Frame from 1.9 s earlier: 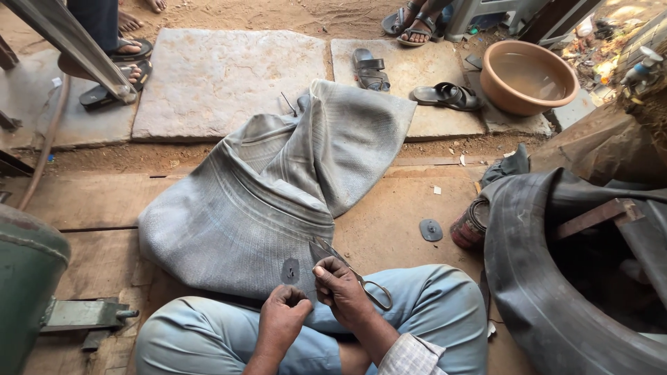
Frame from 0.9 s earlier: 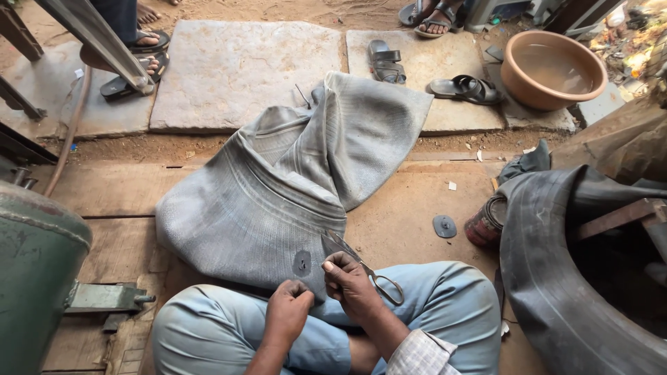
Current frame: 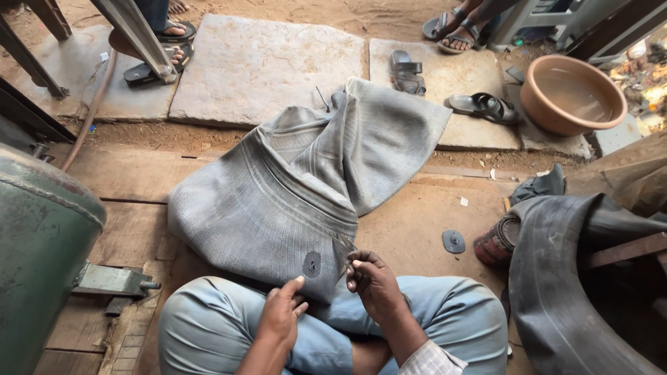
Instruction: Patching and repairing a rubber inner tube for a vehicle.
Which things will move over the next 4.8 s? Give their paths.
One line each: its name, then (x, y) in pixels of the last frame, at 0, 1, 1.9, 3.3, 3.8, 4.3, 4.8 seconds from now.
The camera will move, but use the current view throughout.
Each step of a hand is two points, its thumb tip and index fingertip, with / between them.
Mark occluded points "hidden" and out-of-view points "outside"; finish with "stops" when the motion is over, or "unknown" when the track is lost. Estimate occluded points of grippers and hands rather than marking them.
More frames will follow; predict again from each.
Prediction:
metal scissors: (362, 259) (356, 262) (374, 264) (426, 239) stops
light gray rubber inner tube: (310, 192) (291, 183) (298, 177) (305, 178) stops
left hand: (297, 280)/(296, 283) (285, 259)/(302, 264) (284, 255)/(302, 264) (310, 276)/(311, 271) (309, 275)/(311, 274) (305, 270)/(311, 269) (306, 259)/(309, 260)
right hand: (357, 263)/(353, 258) (354, 252)/(353, 248) (334, 264)/(336, 260) (336, 262)/(335, 258) (330, 267)/(330, 263) stops

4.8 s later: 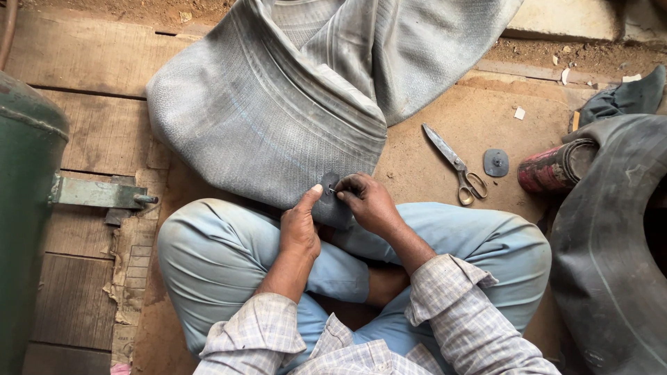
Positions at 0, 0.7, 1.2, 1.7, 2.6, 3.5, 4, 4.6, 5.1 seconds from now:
left hand: (317, 187)/(320, 186) (318, 189)/(320, 187) (319, 189)/(320, 187) (321, 189)/(323, 188) (327, 186)/(332, 187) (336, 186)/(339, 186) (334, 186)/(338, 185) (336, 188)/(337, 186) (337, 188)/(340, 192)
right hand: (340, 195)/(339, 192) (341, 195)/(340, 190) (341, 195)/(341, 190) (338, 192)/(339, 189) (340, 186)/(342, 182) (328, 166)/(333, 160) (336, 163)/(335, 159) (314, 169)/(316, 162) (301, 165)/(304, 161)

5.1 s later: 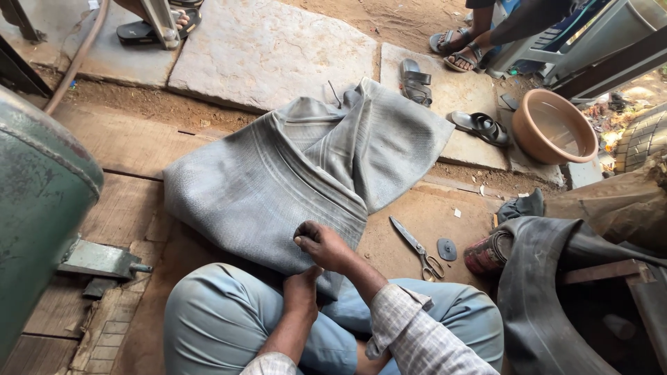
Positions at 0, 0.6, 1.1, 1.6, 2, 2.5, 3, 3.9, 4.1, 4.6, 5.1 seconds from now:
light gray rubber inner tube: (308, 181) (313, 172) (323, 171) (327, 172) (324, 172) stops
right hand: (296, 240)/(297, 238) (343, 228)/(341, 226) (348, 261)/(346, 258) (336, 266)/(334, 267) (332, 266)/(331, 268) (331, 265)/(330, 268) (331, 263)/(329, 264) (334, 257)/(332, 259) (333, 256)/(332, 257) (335, 258)/(333, 261) (327, 267)/(325, 275)

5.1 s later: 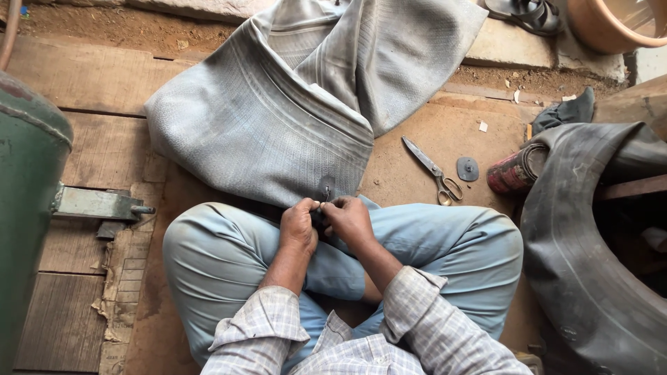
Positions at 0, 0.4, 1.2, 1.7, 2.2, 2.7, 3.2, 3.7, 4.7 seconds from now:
right hand: (323, 203)/(323, 211) (324, 203)/(326, 209) (329, 190)/(330, 197) (338, 179)/(337, 184) (333, 181)/(333, 185) (339, 175)/(339, 186) (343, 173)/(341, 179) (353, 169)/(348, 172) (346, 173)/(339, 174)

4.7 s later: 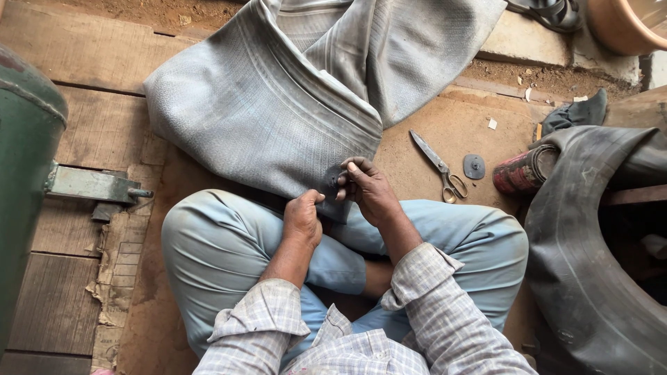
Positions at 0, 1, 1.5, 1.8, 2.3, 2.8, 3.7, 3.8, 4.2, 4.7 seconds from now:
left hand: (321, 194)/(322, 195) (324, 194)/(324, 194) (314, 179)/(318, 177) (314, 179)/(319, 178) (316, 176)/(319, 179) (322, 180)/(323, 182) (322, 180)/(324, 182) (324, 181)/(325, 182) (322, 181)/(325, 185) (325, 186)/(325, 187)
right hand: (351, 165)/(344, 166) (369, 158)/(362, 158) (342, 182)/(340, 176) (343, 182)/(341, 179) (340, 186)/(337, 182) (340, 187)/(339, 182) (338, 187)/(336, 182) (336, 186)/(335, 182) (336, 183)/(336, 179) (341, 190)/(342, 185)

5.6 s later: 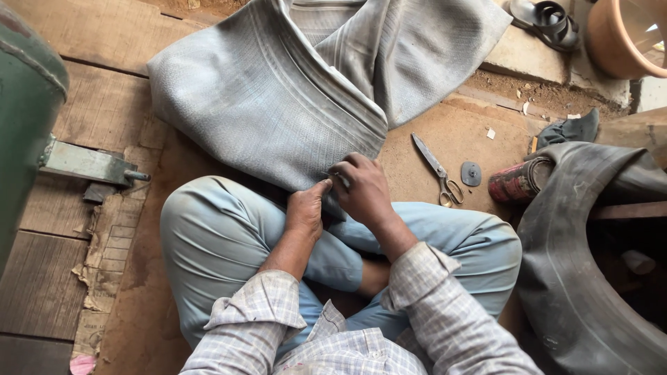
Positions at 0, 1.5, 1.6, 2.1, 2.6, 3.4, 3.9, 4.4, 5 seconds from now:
right hand: (334, 174)/(335, 168) (306, 161)/(307, 157) (303, 166)/(303, 161) (299, 167)/(300, 161) (343, 158)/(339, 155) (359, 170)/(358, 165) (342, 181)/(344, 175) (338, 164)/(338, 158) (336, 166)/(335, 161)

